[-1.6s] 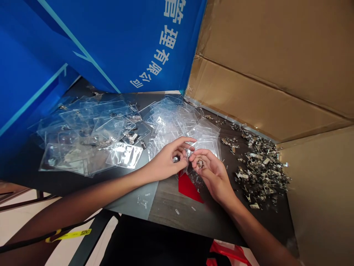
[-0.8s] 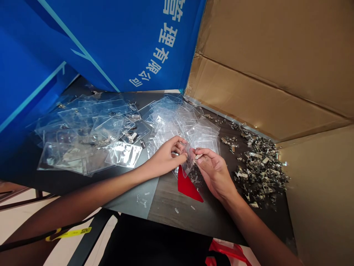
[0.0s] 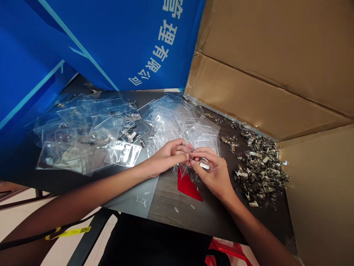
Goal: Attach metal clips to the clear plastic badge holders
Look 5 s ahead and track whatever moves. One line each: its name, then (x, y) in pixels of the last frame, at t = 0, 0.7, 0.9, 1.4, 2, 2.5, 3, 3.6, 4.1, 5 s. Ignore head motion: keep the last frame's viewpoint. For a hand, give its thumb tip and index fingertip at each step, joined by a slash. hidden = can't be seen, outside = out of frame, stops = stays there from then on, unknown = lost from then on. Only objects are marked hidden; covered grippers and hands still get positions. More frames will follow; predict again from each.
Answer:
clear plastic badge holder: (185, 160) (184, 160) (183, 161) (183, 158) (185, 151) (184, 148) (184, 149) (163, 132) (93, 108) (104, 123)
metal badge clip: (204, 165) (195, 159) (193, 158) (194, 159) (198, 159) (198, 159) (198, 159) (171, 149) (148, 137) (108, 116)
left hand: (194, 159)/(193, 150) (186, 160)/(186, 149) (187, 162)/(182, 151) (192, 157)/(184, 146) (194, 162)/(188, 134) (193, 161)/(185, 131) (194, 163)/(187, 133) (176, 133)/(169, 98) (120, 97)/(108, 98) (170, 152)/(177, 130)
right hand: (191, 161)/(188, 156) (192, 160)/(191, 160) (192, 161)/(189, 161) (191, 161)/(190, 157) (194, 162)/(197, 155) (191, 165)/(195, 158) (193, 161)/(195, 159) (211, 148)/(204, 141) (225, 143)/(218, 137) (223, 141)/(218, 134)

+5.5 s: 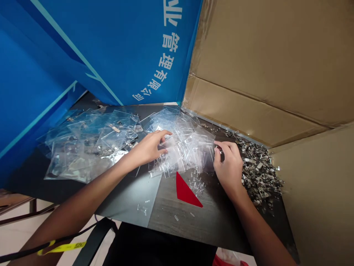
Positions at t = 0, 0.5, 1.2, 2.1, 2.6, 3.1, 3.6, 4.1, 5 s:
clear plastic badge holder: (169, 149) (168, 147) (175, 160) (187, 164) (187, 169) (184, 161) (183, 159) (182, 160) (184, 163)
metal badge clip: (218, 149) (216, 150) (215, 153) (202, 171) (202, 170) (199, 161) (207, 160) (201, 163) (199, 168)
left hand: (167, 151)/(171, 138) (167, 139)/(167, 139) (177, 146)/(175, 150) (185, 161)/(190, 144) (194, 170)/(199, 160) (184, 165)/(191, 147) (187, 162)/(187, 145) (186, 160)/(185, 145) (190, 162)/(186, 146)
right hand: (218, 149)/(213, 144) (217, 150)/(211, 144) (221, 154)/(208, 146) (192, 165)/(195, 171) (192, 166)/(191, 175) (195, 166)/(192, 154) (200, 158)/(202, 156) (191, 166)/(196, 165) (191, 168)/(192, 166)

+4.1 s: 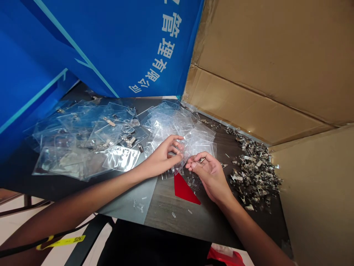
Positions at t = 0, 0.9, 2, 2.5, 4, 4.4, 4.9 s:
clear plastic badge holder: (180, 157) (183, 160) (184, 158) (185, 156) (184, 154) (181, 152) (115, 108)
metal badge clip: (200, 160) (199, 165) (196, 162) (198, 163) (200, 167) (194, 166) (132, 112)
left hand: (184, 157)/(184, 141) (189, 159)/(185, 142) (188, 158)/(185, 141) (191, 161)/(184, 141) (194, 166)/(182, 145) (193, 164)/(178, 132) (138, 108)/(124, 91)
right hand: (190, 163)/(196, 162) (190, 165)/(191, 164) (192, 164)/(193, 157) (191, 166)/(192, 158) (192, 165)/(192, 157) (187, 169)/(189, 156) (222, 157)/(221, 157)

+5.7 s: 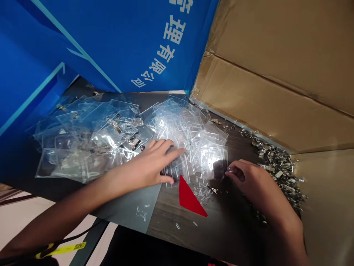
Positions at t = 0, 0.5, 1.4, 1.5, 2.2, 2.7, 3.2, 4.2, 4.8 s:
clear plastic badge holder: (176, 163) (178, 158) (182, 177) (185, 170) (180, 172) (180, 177) (185, 181) (186, 188) (185, 187)
metal badge clip: (230, 171) (219, 162) (206, 185) (209, 186) (201, 181) (205, 186) (202, 183) (199, 188) (197, 189)
left hand: (172, 175)/(184, 150) (175, 160)/(179, 156) (185, 165)/(190, 159) (184, 158)/(187, 152) (184, 172)/(191, 146) (183, 173)/(191, 147) (187, 179)/(193, 161) (193, 182)/(191, 164) (193, 182)/(191, 164)
right hand: (228, 172)/(231, 176) (228, 160)/(218, 159) (192, 180)/(195, 180) (195, 178)/(197, 177) (193, 191)/(193, 184) (195, 181)/(193, 176) (198, 178)/(194, 177) (195, 185)/(199, 185) (189, 191)/(196, 189)

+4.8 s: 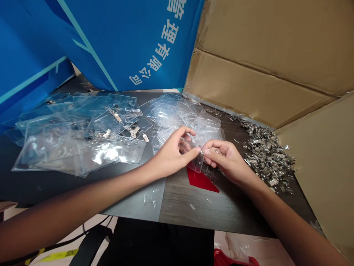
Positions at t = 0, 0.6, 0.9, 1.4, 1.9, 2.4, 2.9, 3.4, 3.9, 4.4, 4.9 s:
clear plastic badge holder: (194, 155) (190, 151) (190, 152) (190, 146) (192, 145) (134, 85) (102, 107) (108, 122) stops
metal badge clip: (206, 151) (205, 151) (206, 150) (210, 153) (214, 154) (146, 93) (130, 104) (116, 113) stops
clear plastic badge holder: hidden hidden hidden hidden hidden hidden hidden (178, 138) (177, 127) (202, 138) (197, 150)
metal badge clip: hidden hidden hidden hidden hidden hidden hidden (251, 125) (259, 122) (218, 137) (216, 144)
left hand: (200, 150)/(195, 138) (196, 147)/(191, 132) (199, 151)/(194, 132) (199, 150)/(193, 131) (203, 154)/(199, 133) (155, 96)/(148, 83) (131, 92)/(116, 95) (178, 139)/(179, 124) (172, 132)/(181, 113) (196, 130)/(192, 130) (190, 136)/(194, 142)
right hand: (199, 153)/(203, 158) (203, 154)/(195, 148) (202, 155)/(201, 149) (200, 156)/(204, 151) (205, 156)/(211, 157) (242, 130)/(244, 125) (247, 131)/(245, 129) (251, 126)/(250, 123) (257, 120)/(253, 117) (218, 129)/(214, 136) (205, 144)/(208, 148)

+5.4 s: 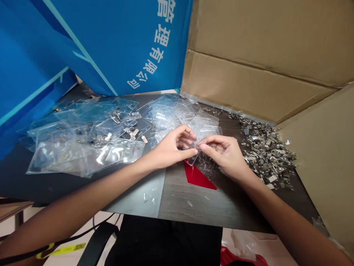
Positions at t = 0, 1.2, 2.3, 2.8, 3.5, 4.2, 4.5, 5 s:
clear plastic badge holder: (191, 151) (190, 146) (194, 148) (198, 147) (199, 148) (190, 150) stops
metal badge clip: (209, 148) (203, 141) (205, 151) (209, 157) (209, 157) (208, 147) (209, 146) (199, 146)
left hand: (198, 153)/(193, 141) (188, 149)/(191, 137) (193, 149)/(195, 140) (188, 151)/(201, 143) (190, 142)/(196, 137) (193, 147)/(189, 141) (190, 146)/(188, 138) (191, 148)/(188, 138)
right hand: (198, 147)/(200, 149) (204, 137)/(199, 140) (193, 155)/(194, 149) (198, 155)/(199, 160) (198, 158)/(200, 161) (201, 144)/(198, 128) (206, 139)/(203, 128) (197, 144)/(200, 154)

